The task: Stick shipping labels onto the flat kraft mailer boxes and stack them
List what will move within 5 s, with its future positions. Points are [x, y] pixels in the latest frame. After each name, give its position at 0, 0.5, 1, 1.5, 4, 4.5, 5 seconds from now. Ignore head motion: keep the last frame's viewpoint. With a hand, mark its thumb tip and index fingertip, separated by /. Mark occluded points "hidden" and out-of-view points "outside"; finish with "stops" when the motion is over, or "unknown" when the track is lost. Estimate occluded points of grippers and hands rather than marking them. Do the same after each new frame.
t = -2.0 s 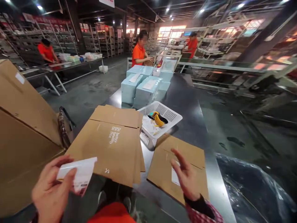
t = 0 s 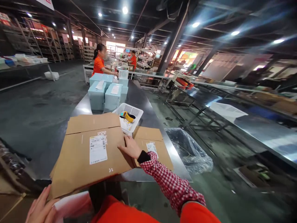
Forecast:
strip of shipping labels: [73, 208] [80, 205] [92, 200] [91, 205] hidden hidden outside
flat kraft box with slogan print: [90, 152] [148, 140] [159, 154] [159, 154] hidden hidden hidden
flat kraft box with slogan print: hidden [98, 150] [98, 150] [98, 150] [157, 137] [157, 154] [157, 154]
white shipping label: [98, 149] [153, 141] [160, 156] [160, 156] hidden hidden hidden
white shipping label: hidden hidden hidden hidden [160, 140] [155, 156] [155, 156]
right hand: [119, 144]/[123, 138] [170, 144]/[168, 140] [126, 207]/[111, 166] [103, 201]/[97, 190] [183, 142]/[180, 140] [142, 187]/[121, 155] [87, 222]/[89, 219]

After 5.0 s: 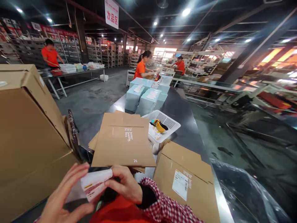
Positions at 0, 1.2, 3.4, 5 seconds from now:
strip of shipping labels: [94, 184] [113, 177] [100, 167] [102, 168]
flat kraft sbeauty box: hidden hidden [120, 135] [124, 141]
white shipping label: hidden [124, 139] [193, 185] [193, 185]
left hand: [86, 193]/[84, 170] [103, 171]/[107, 169] [99, 164]/[96, 156] [97, 161]/[99, 160]
right hand: [105, 183]/[106, 184] [123, 142]/[126, 129] [109, 168]/[106, 163] [162, 152]/[161, 153]

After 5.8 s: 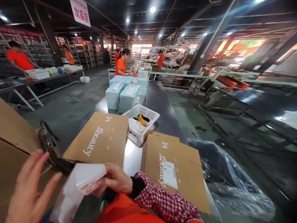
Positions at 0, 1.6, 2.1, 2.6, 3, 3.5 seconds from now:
strip of shipping labels: [81, 186] [81, 176] [85, 172] [79, 163] [80, 168] [79, 159]
flat kraft sbeauty box: [100, 140] [100, 140] [137, 151] [165, 167] stops
white shipping label: hidden [101, 142] [137, 154] [163, 174] stops
left hand: [63, 175]/[57, 155] [73, 167]/[77, 166] [75, 170]/[80, 165] [62, 163]/[72, 154] [80, 175]/[78, 160] [80, 159]/[77, 148]
right hand: [92, 185]/[94, 182] [105, 136]/[110, 130] [158, 149]/[156, 149] [110, 178]/[110, 151] [84, 169]/[93, 171] [80, 159]/[87, 158]

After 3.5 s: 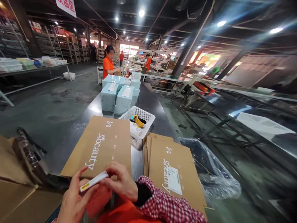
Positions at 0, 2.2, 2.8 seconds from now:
strip of shipping labels: [94, 183] [82, 208] [86, 194]
left hand: [95, 182]/[86, 166] [59, 198]/[70, 180] [85, 192]/[78, 177]
right hand: [99, 183]/[104, 180] [108, 214]/[99, 191] [91, 194]/[93, 187]

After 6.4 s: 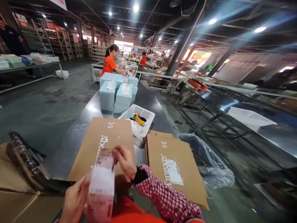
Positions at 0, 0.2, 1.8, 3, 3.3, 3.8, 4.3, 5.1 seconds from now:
strip of shipping labels: [100, 195] [95, 197] [101, 189] [96, 193] [95, 193] [95, 191] [102, 189] [94, 199]
flat kraft sbeauty box: hidden hidden [105, 150] [105, 150] [105, 150] [110, 151] [126, 156] [178, 172]
white shipping label: [105, 164] [113, 145] [172, 170] [172, 170] [172, 170] [172, 170] hidden hidden
white shipping label: hidden hidden hidden [107, 151] [107, 153] [113, 153] [131, 159] [176, 175]
left hand: [90, 181]/[92, 176] [84, 192]/[88, 187] [81, 178]/[74, 160] [83, 188]/[89, 184] [84, 186]/[90, 182] [80, 186]/[85, 183] [87, 193]/[88, 183] [69, 175]/[73, 179]
right hand: [115, 148]/[113, 151] [115, 137]/[117, 134] [120, 191]/[110, 186] [109, 149]/[112, 139] [103, 155]/[110, 138] [133, 148]/[135, 147] unknown

